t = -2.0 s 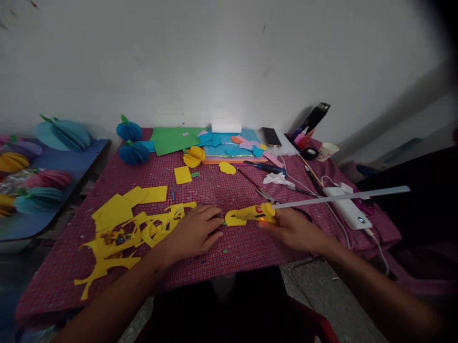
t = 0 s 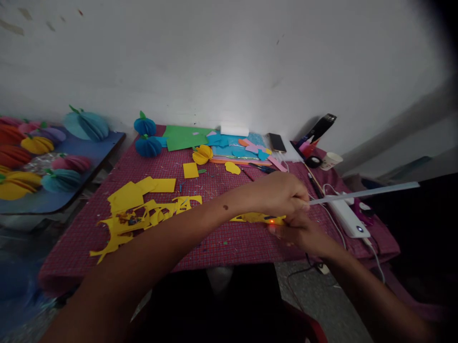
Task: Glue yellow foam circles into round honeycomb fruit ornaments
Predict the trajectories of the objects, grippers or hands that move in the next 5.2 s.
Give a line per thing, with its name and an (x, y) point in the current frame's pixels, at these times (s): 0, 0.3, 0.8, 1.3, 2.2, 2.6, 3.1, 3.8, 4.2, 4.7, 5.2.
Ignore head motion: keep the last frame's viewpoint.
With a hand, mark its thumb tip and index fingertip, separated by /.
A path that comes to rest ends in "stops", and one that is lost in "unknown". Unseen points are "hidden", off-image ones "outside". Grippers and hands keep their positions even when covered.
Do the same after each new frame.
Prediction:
yellow hot glue gun: (263, 218) (266, 217) (267, 219) (273, 213) (256, 211) (255, 211) (254, 209) (254, 206) (256, 203) (264, 204) (269, 208)
left hand: (305, 204)/(298, 216) (311, 207)/(305, 210) (308, 210)/(301, 208) (300, 197)/(293, 197) (221, 194)/(222, 198) (222, 195)/(222, 199) (221, 197)/(225, 200) stops
right hand: (267, 231)/(278, 236) (269, 230)/(280, 236) (269, 231)/(280, 238) (269, 227)/(276, 234) (257, 223)/(259, 227) (255, 222)/(257, 226) (254, 221)/(253, 224) (252, 216)/(252, 219) (256, 213)/(257, 220) (263, 215)/(264, 220) (269, 219)/(272, 226)

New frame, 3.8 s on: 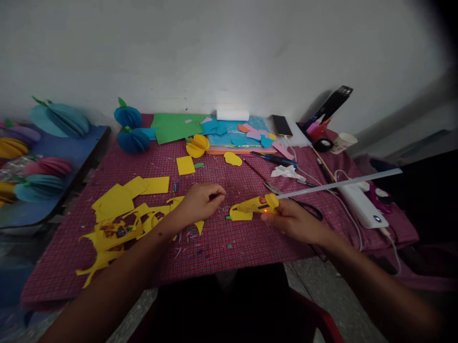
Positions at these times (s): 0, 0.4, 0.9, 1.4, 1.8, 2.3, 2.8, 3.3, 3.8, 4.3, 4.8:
yellow hot glue gun: (260, 204) (262, 201) (272, 201) (278, 205) (281, 210) (279, 214) (269, 214) (262, 213) (269, 214) (278, 214) (330, 202)
left hand: (223, 196)/(226, 199) (223, 197)/(227, 200) (223, 197)/(226, 200) (222, 197)/(226, 200) (222, 197)/(226, 199) (223, 201)/(229, 201) (221, 206)/(236, 205) (224, 208)/(237, 209) stops
right hand: (259, 217)/(258, 219) (262, 214)/(264, 220) (271, 214)/(272, 219) (278, 219)/(281, 225) (281, 223)/(277, 224) (280, 227)/(273, 227) (270, 228)/(264, 228) (263, 228)/(254, 225) (271, 227)/(268, 228) (279, 227)/(272, 227) (325, 217)/(324, 216)

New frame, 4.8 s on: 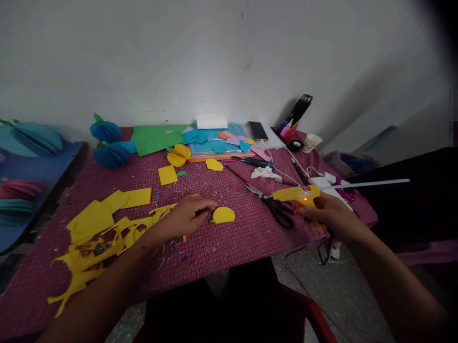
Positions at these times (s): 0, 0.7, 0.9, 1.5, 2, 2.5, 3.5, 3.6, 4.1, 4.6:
yellow hot glue gun: (299, 196) (280, 194) stops
folded yellow foam circle: (213, 164) (213, 164) (216, 165) (213, 163) (230, 205) (228, 212) stops
left hand: (207, 211)/(218, 209) (205, 180)/(210, 177) (212, 171)/(216, 166) (213, 170)/(212, 173) (216, 212)/(223, 209) (224, 213)/(225, 207) (215, 211)/(214, 217) stops
right hand: (295, 210)/(297, 209) (284, 200)/(289, 204) (289, 201)/(288, 201) (264, 224)/(260, 231) (236, 207)/(239, 217) (234, 212)/(239, 220) (233, 211)/(235, 218) stops

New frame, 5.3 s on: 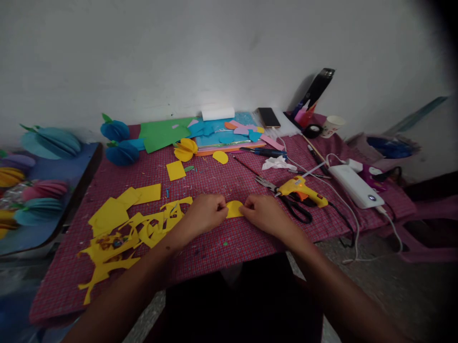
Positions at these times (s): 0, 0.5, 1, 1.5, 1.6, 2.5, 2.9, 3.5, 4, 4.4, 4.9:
yellow hot glue gun: (298, 187) (298, 187) (298, 187) (298, 187) (298, 187) (298, 187) (298, 187) (298, 187) (295, 187) (322, 175) (297, 190)
left hand: (224, 208)/(223, 213) (224, 209)/(223, 210) (231, 221)/(236, 215) (230, 219)/(233, 219) (230, 219)/(233, 219) (230, 228)/(236, 216) (225, 234)/(232, 215) (224, 232)/(233, 216) (222, 233)/(231, 212) (217, 220)/(225, 208) (213, 207)/(224, 204)
right hand: (244, 207)/(246, 212) (245, 207)/(245, 209) (247, 216)/(237, 210) (245, 215)/(237, 214) (245, 215)/(238, 215) (240, 228)/(232, 210) (241, 234)/(233, 211) (242, 241)/(236, 212) (309, 197)/(303, 189) (320, 191)/(317, 188) (292, 210)/(285, 206)

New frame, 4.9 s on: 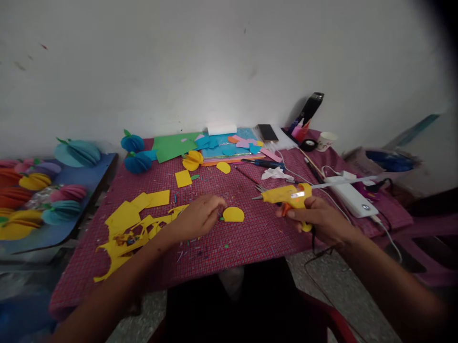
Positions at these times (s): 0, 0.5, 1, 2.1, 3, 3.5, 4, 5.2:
yellow hot glue gun: (290, 195) (255, 203) (249, 209) (245, 206) (254, 201) (261, 203) (265, 208) (249, 211)
left hand: (217, 211)/(226, 208) (214, 205)/(216, 207) (212, 208)/(220, 209) (215, 211)/(219, 214) (216, 212)/(221, 213) stops
right hand: (286, 213)/(280, 211) (256, 218)/(253, 216) (251, 219)/(249, 220) (247, 217)/(241, 216) (255, 212)/(252, 211) (261, 213)/(260, 214) (265, 219)/(265, 219) (251, 222)/(252, 224)

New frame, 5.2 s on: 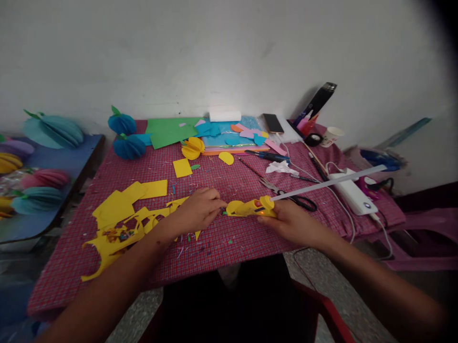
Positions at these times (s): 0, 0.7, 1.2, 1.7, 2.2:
yellow hot glue gun: (256, 207) (268, 207) (304, 194) (311, 180) (320, 175)
left hand: (220, 209)/(227, 209) (219, 209)/(227, 209) (218, 207)/(226, 207) (214, 198)/(220, 196) (259, 206)/(264, 205)
right hand: (259, 218)/(258, 220) (270, 218)/(268, 218) (305, 209)/(305, 208) (313, 187)/(315, 195) (322, 181)/(315, 188)

